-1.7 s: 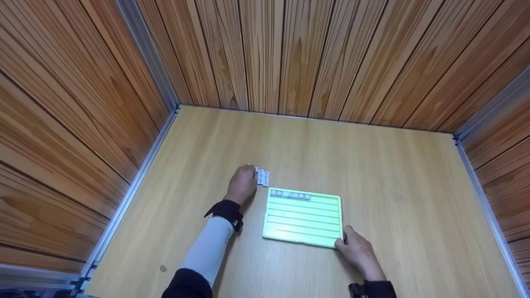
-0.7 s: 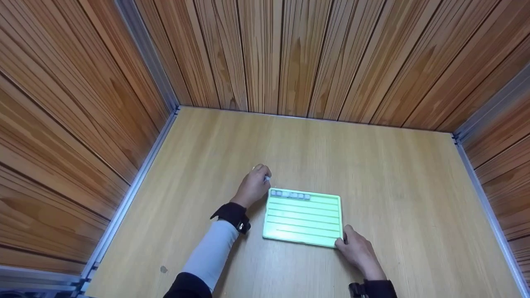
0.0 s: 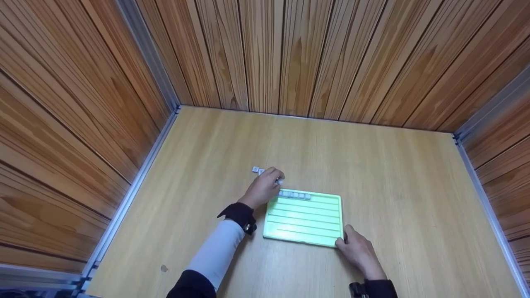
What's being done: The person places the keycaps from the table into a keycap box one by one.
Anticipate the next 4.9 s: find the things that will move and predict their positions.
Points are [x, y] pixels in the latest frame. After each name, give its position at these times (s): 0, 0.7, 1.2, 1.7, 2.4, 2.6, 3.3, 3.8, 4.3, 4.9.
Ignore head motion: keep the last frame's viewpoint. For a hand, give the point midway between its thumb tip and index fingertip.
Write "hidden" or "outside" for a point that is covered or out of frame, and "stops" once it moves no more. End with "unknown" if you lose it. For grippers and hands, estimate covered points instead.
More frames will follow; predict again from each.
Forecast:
small grey keycap: [280, 182] [294, 187] [306, 191] [313, 196] stops
left hand: [285, 183] [301, 190] [312, 192] [317, 196] [319, 199] [318, 199] [317, 197] [306, 189] [283, 179] [269, 175]

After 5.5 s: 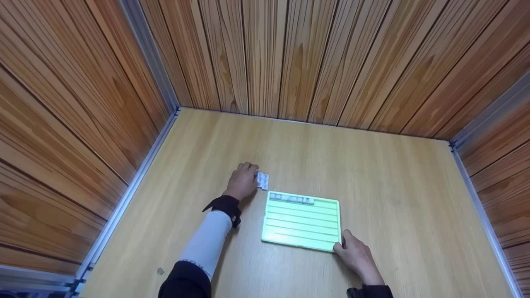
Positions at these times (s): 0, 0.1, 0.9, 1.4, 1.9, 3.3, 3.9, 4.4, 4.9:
small grey keycap: hidden hidden hidden [263, 174] [276, 183] [303, 195] [309, 195] [315, 197] [319, 198]
left hand: [261, 174] [261, 174] [259, 175] [267, 176] [281, 185] [310, 197] [316, 199] [320, 201] [325, 202]

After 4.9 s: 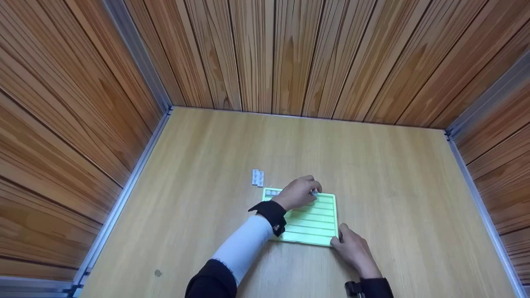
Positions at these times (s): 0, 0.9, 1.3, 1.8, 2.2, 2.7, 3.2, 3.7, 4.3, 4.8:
left hand: [321, 197] [321, 198] [320, 200] [320, 199] [317, 195] [298, 184] [268, 180] [259, 183] stops

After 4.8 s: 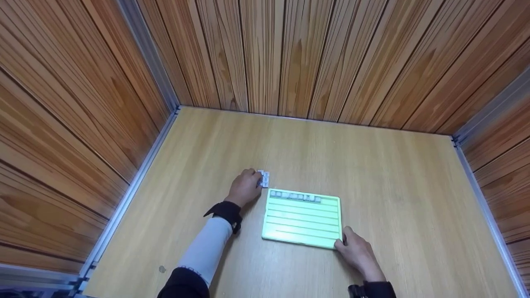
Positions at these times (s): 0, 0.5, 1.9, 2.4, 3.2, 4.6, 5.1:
small grey keycap: [259, 183] [260, 182] [274, 180] [286, 182] [314, 191] [326, 199] [326, 200]
left hand: [264, 183] [264, 184] [282, 182] [293, 183] [320, 193] [329, 201] [329, 201]

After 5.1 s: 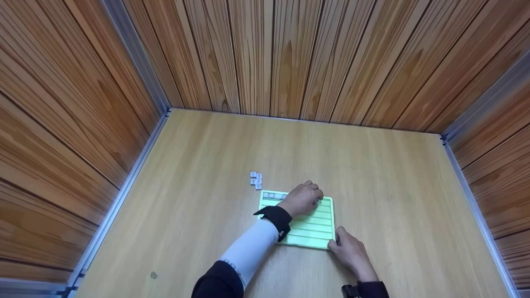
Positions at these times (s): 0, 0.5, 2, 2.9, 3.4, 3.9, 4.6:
small grey keycap: [253, 181] [253, 181] [253, 181] [254, 181] [255, 180] [261, 179] [269, 180]

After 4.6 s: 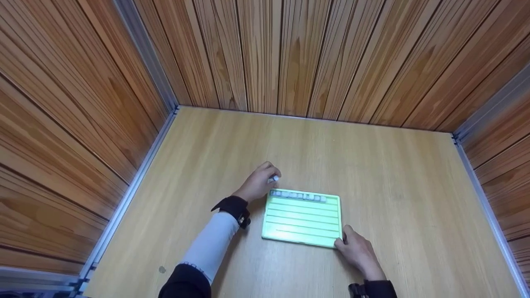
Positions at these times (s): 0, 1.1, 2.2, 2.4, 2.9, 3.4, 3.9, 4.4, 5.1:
small grey keycap: [276, 178] [310, 185] [332, 198] stops
left hand: [282, 181] [316, 188] [336, 199] [335, 200] [335, 201] [335, 201] [334, 200] [308, 181] [269, 171]

